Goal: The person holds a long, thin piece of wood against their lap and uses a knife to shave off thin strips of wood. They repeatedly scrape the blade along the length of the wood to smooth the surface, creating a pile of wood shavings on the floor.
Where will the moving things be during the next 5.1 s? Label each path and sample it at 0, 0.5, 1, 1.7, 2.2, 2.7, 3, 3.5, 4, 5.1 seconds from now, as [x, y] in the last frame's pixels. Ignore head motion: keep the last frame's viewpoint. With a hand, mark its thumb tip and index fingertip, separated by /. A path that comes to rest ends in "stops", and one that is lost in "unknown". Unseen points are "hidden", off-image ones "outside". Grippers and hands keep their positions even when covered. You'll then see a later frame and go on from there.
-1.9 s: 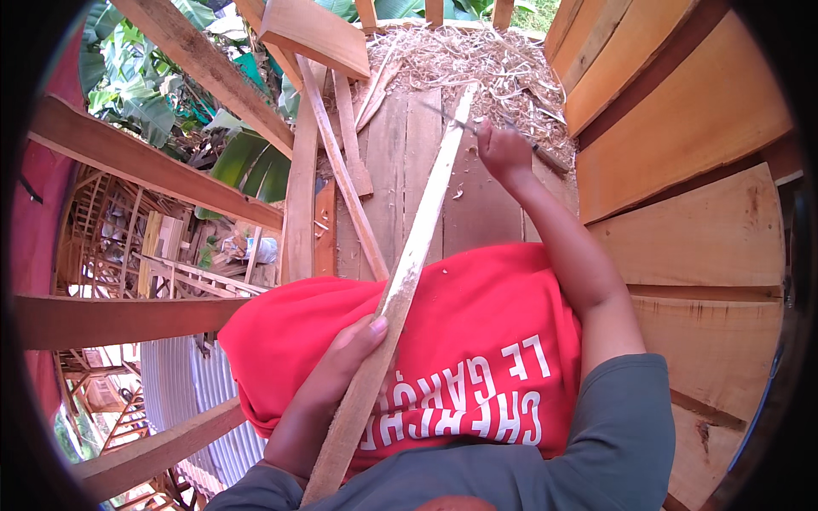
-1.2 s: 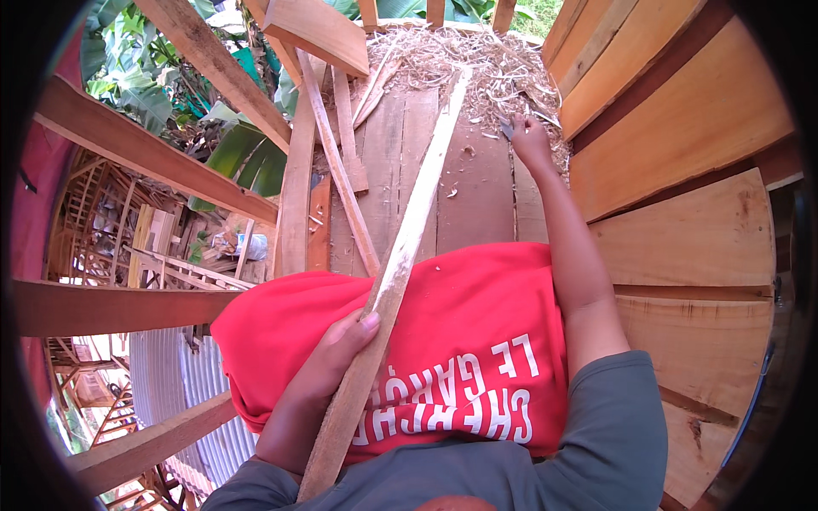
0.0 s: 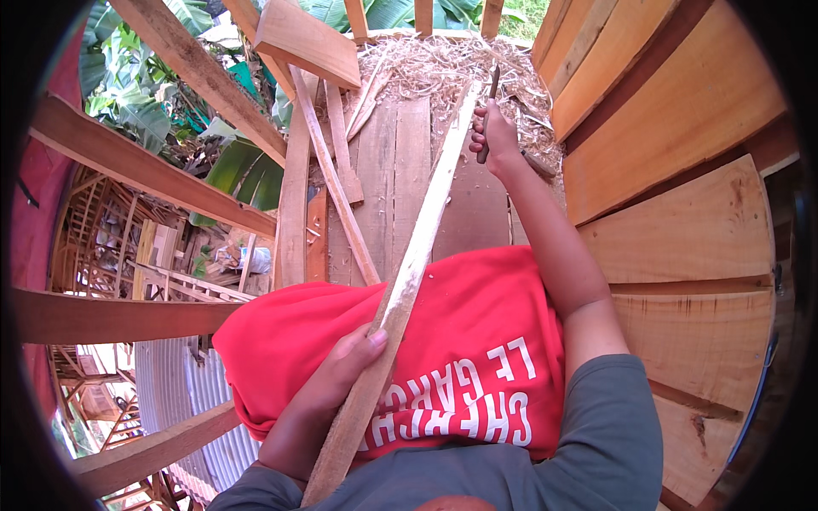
long thin wooden stick: [404, 289] [411, 289] [416, 294] [378, 284] [378, 283] [401, 290] [402, 291] [404, 290] [406, 292] [374, 285]
black-handled knife: [489, 109] [493, 93] [490, 100] [399, 238] [506, 96] [444, 122] [453, 126] [454, 118] [459, 133] [485, 205]
left hand: [384, 330]/[401, 340] [390, 336]/[402, 337] [397, 343]/[406, 334] [360, 317]/[380, 328] [361, 317]/[381, 327] [384, 327]/[395, 327] [386, 330]/[396, 326] [387, 332]/[398, 324] [389, 331]/[395, 324] [362, 318]/[376, 324]
right hand: [488, 104]/[477, 115] [489, 100]/[494, 125] [493, 101]/[502, 130] [389, 218]/[435, 183] [506, 111]/[521, 110] [444, 130]/[470, 146] [455, 126]/[470, 150] [458, 125]/[479, 146] [461, 132]/[480, 158] [500, 194]/[499, 184]

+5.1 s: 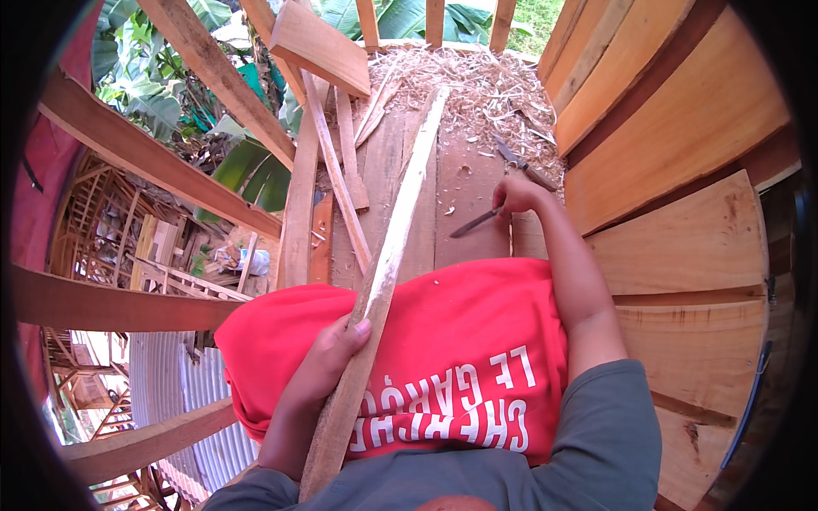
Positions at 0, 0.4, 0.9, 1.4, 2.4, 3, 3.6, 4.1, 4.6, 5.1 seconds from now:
long thin wooden stick: [380, 289] [378, 287] [377, 295] [364, 300] [360, 303] [356, 300] [351, 306] [350, 305] [354, 306] [356, 300]
black-handled knife: [487, 216] [484, 216] [487, 190] stops
left hand: [366, 319]/[379, 327] [366, 319]/[378, 324] [366, 315]/[380, 318] [353, 311]/[371, 318] [347, 308]/[367, 316] stops
right hand: [502, 206]/[502, 196] [502, 216]/[497, 204] [431, 239]/[430, 219] [405, 269]/[397, 258] [450, 327]/[484, 317] [423, 327]/[439, 331] [420, 280]/[443, 295] [465, 345]/[499, 338] [458, 262]/[465, 232] [451, 330]/[449, 326]

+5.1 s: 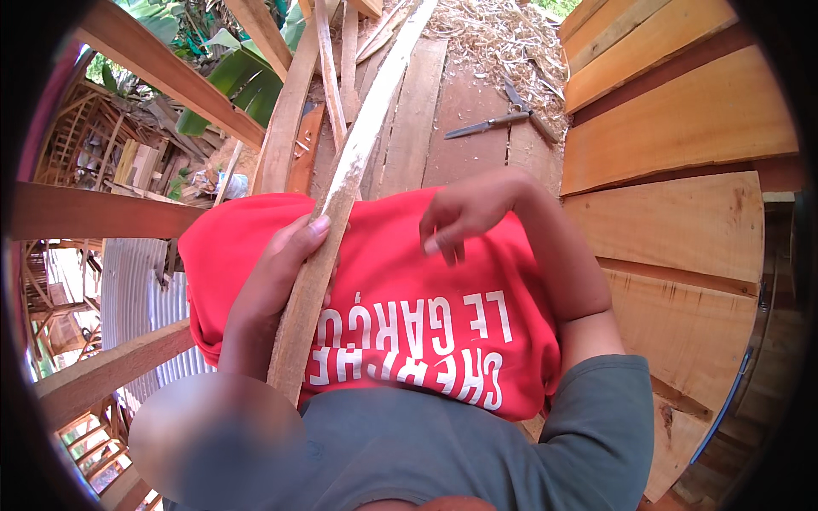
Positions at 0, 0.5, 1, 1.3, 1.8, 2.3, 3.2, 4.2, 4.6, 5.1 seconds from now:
long thin wooden stick: [337, 204] [344, 197] [355, 219] [361, 240] [346, 276] [352, 253] [338, 225] [351, 222] [343, 221] [342, 220]
black-handled knife: [488, 124] [488, 124] [488, 124] [488, 124] [488, 124] [488, 124] [486, 125] [472, 139] [422, 148] [464, 94]
red cloth with white lettering: [386, 291] [389, 299] [394, 289] [401, 268] [392, 291] [384, 302] stops
left hand: [320, 212]/[344, 231] [325, 211]/[346, 228] [349, 230]/[365, 235] [367, 232]/[380, 239] [359, 242]/[369, 266] [356, 233]/[369, 252] [337, 209]/[347, 239] [343, 220]/[359, 243] [339, 214]/[354, 239] [347, 213]/[354, 233]
right hand: [434, 256]/[431, 254] [435, 230]/[452, 230] [521, 208]/[529, 200] [557, 201]/[560, 188] [481, 199]/[496, 184] [425, 253]/[433, 241] [512, 132]/[510, 122] [485, 135]/[484, 123] [440, 148]/[431, 138] [468, 108]/[474, 104]

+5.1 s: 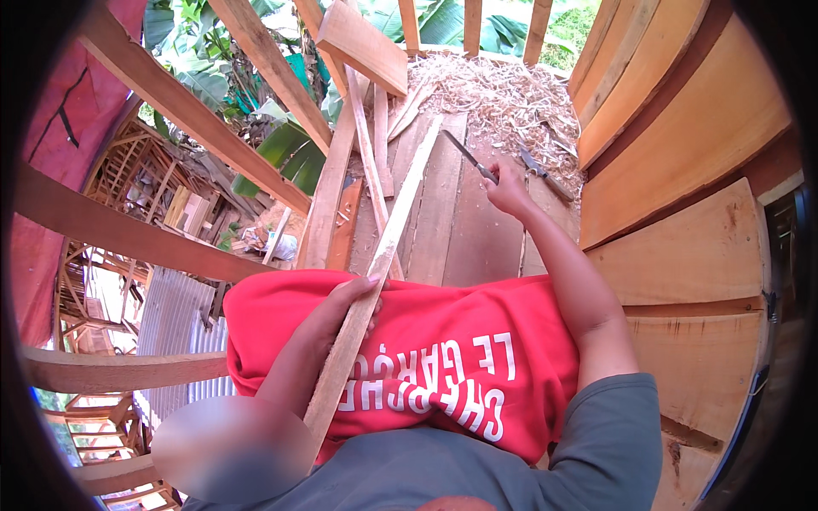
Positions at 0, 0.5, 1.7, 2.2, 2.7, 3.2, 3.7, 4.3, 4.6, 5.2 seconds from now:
long thin wooden stick: [372, 281] [380, 263] [379, 271] [386, 277] [389, 272] [390, 275] [392, 280] [394, 276] [397, 277] [404, 272]
black-handled knife: [479, 166] [417, 186] [397, 219] [393, 220] [445, 171] [455, 158] [457, 157] [442, 178] [461, 154] [467, 152]
left hand: [375, 275]/[382, 292] [362, 276]/[391, 288] [359, 268]/[395, 290] [365, 283]/[401, 306] [365, 277]/[398, 301] [365, 280]/[398, 305] [370, 287]/[399, 310] [370, 295]/[398, 316] [368, 304]/[395, 325] [369, 307]/[396, 326]
right hand: [487, 178]/[492, 174] [437, 214]/[436, 209] [424, 205]/[439, 225] [429, 204]/[445, 226] [465, 169]/[472, 191] [478, 161]/[487, 179] [471, 159]/[480, 177] [459, 168]/[474, 186] [479, 152]/[489, 168] [487, 147]/[499, 166]

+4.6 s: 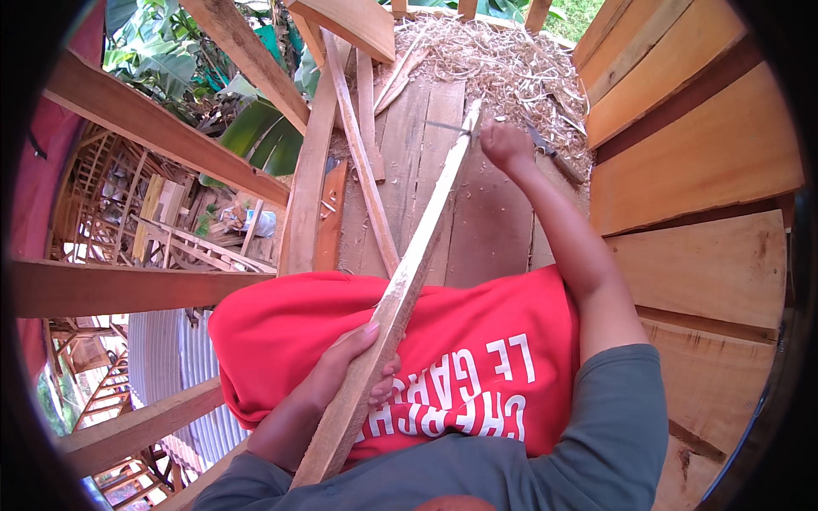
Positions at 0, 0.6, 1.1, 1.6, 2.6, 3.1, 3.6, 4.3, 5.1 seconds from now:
long thin wooden stick: [404, 286] [413, 282] [430, 288] [417, 288] [426, 295] [427, 293] [418, 291] [423, 292] [424, 287]
black-handled knife: [467, 130] [474, 128] [537, 95] [541, 81] [518, 103] [519, 95] [539, 109] [510, 89] [520, 92]
left hand: [374, 324]/[404, 340] [376, 330]/[407, 343] [391, 340]/[420, 347] [380, 334]/[408, 344] [394, 341]/[418, 346] [397, 344]/[419, 344] [390, 338]/[413, 341] [393, 342]/[414, 339] [393, 345]/[415, 340]
right hand: [484, 127]/[493, 143] [493, 121]/[504, 141] [552, 96]/[560, 113] [538, 88]/[534, 100] [514, 99]/[530, 126] [512, 100]/[532, 126] [533, 89]/[539, 119] [516, 96]/[524, 106] [518, 96]/[526, 126]

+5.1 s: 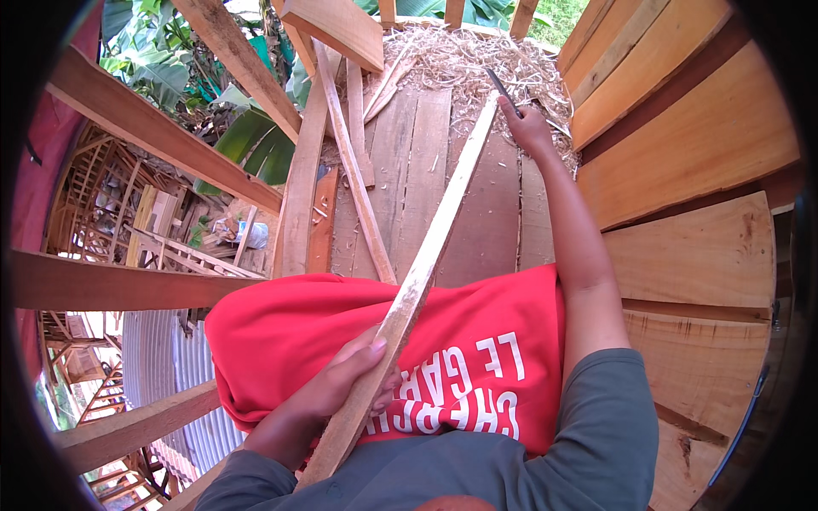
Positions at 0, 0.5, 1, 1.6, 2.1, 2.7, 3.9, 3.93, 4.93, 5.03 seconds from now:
long thin wooden stick: [414, 284] [414, 292] [407, 286] [381, 279] [380, 280] [372, 272] [388, 279] stops
black-handled knife: [506, 97] [502, 109] [550, 81] [438, 128] [416, 205] [384, 236] [399, 238] [412, 213] [400, 225] [431, 185]
left hand: [384, 340]/[407, 337] [387, 339]/[406, 336] [382, 333]/[403, 337] [357, 316]/[387, 325] [347, 293]/[397, 310] [337, 290]/[390, 301] [353, 292]/[404, 309] stops
right hand: [503, 101]/[513, 130] [500, 104]/[514, 128] [541, 83]/[548, 112] [450, 135]/[456, 138] [429, 186]/[450, 212] [404, 211]/[427, 236] [430, 213]/[450, 237] [436, 202]/[454, 227] [437, 187]/[452, 207] [447, 174]/[460, 194]

